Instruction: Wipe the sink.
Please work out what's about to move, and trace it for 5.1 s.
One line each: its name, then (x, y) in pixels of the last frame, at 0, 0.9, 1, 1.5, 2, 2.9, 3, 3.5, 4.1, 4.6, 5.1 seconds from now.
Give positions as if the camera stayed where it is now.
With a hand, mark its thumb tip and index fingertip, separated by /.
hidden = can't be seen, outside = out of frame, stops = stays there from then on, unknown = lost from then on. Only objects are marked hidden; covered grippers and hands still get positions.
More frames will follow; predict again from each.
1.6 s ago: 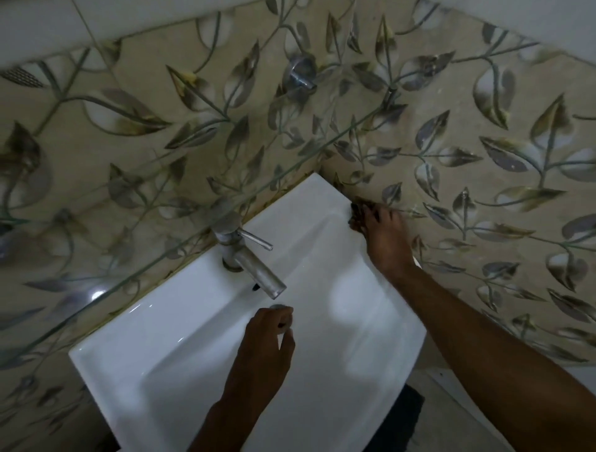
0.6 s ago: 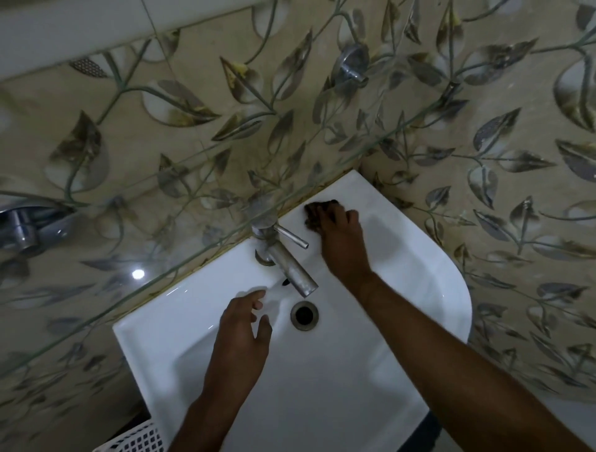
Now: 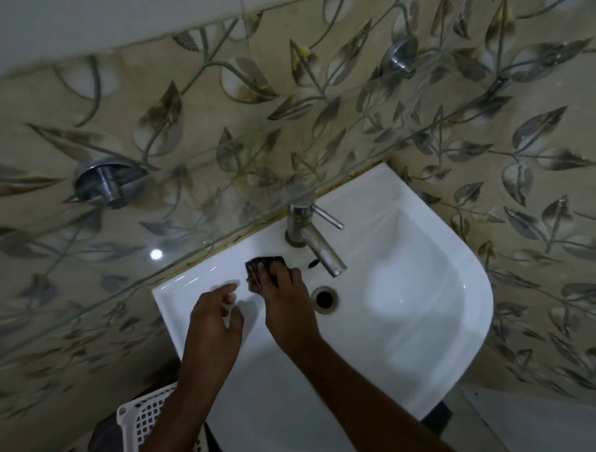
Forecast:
dark patterned rag: (263, 271) (191, 344) (184, 326) (204, 379) (208, 390) (276, 447) (311, 439) (325, 444) (417, 379) (464, 322) (466, 258)
left hand: (236, 305)/(238, 280) (148, 362)/(156, 353) (149, 358)/(161, 347) (159, 381)/(171, 367) (176, 392)/(180, 382) outside/(265, 447) outside/(266, 439) outside/(314, 436) (396, 411)/(406, 389) (443, 368)/(434, 340) (424, 329)/(420, 308)
right hand: (269, 301)/(261, 267) (194, 367)/(194, 338) (184, 347)/(187, 319) (202, 405)/(197, 371) (213, 422)/(207, 379) outside/(271, 440) outside/(308, 430) outside/(319, 439) (410, 405)/(417, 372) (457, 356)/(466, 323) (473, 285)/(471, 254)

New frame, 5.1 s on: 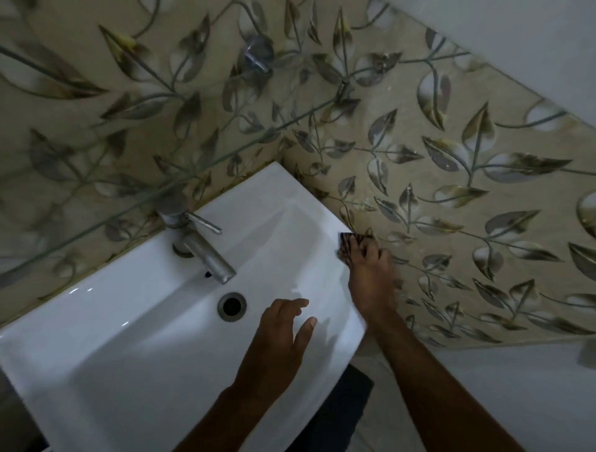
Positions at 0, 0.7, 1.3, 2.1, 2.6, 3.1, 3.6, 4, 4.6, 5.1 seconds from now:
dark patterned rag: (354, 245) (276, 182) (230, 233) (40, 344) (125, 387) (89, 380) (124, 406) (221, 414) (140, 443) (41, 401)
left hand: (312, 319)/(310, 300) (216, 329)/(215, 310) (156, 319)/(151, 294) outside/(12, 384) (30, 444)/(50, 395) outside/(42, 415) outside/(71, 422) (158, 443)/(167, 415) outside/(105, 428) outside
right hand: (361, 269)/(358, 241) (275, 189)/(278, 180) (228, 254)/(228, 228) (52, 366)/(44, 335) (125, 403)/(127, 372) (87, 393)/(94, 372) (122, 417)/(125, 387) (237, 419)/(235, 393) (145, 447)/(141, 450) (54, 426)/(50, 383)

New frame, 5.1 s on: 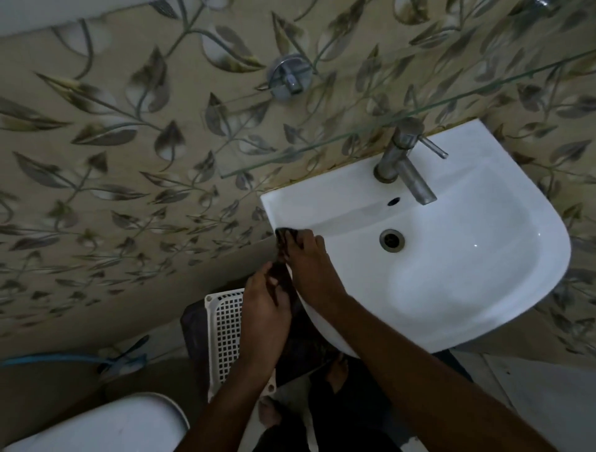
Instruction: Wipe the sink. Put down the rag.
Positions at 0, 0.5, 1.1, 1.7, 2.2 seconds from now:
dark patterned rag: (287, 241) (300, 275) (299, 274) (219, 320) (230, 341)
left hand: (277, 284)/(274, 267) (272, 294)/(274, 280) (282, 333)/(289, 320) (203, 384)/(212, 368) (193, 392)/(203, 380)
right hand: (293, 258)/(290, 234) (305, 295)/(302, 265) (306, 297)/(301, 265) (217, 328)/(224, 326) (225, 351)/(235, 347)

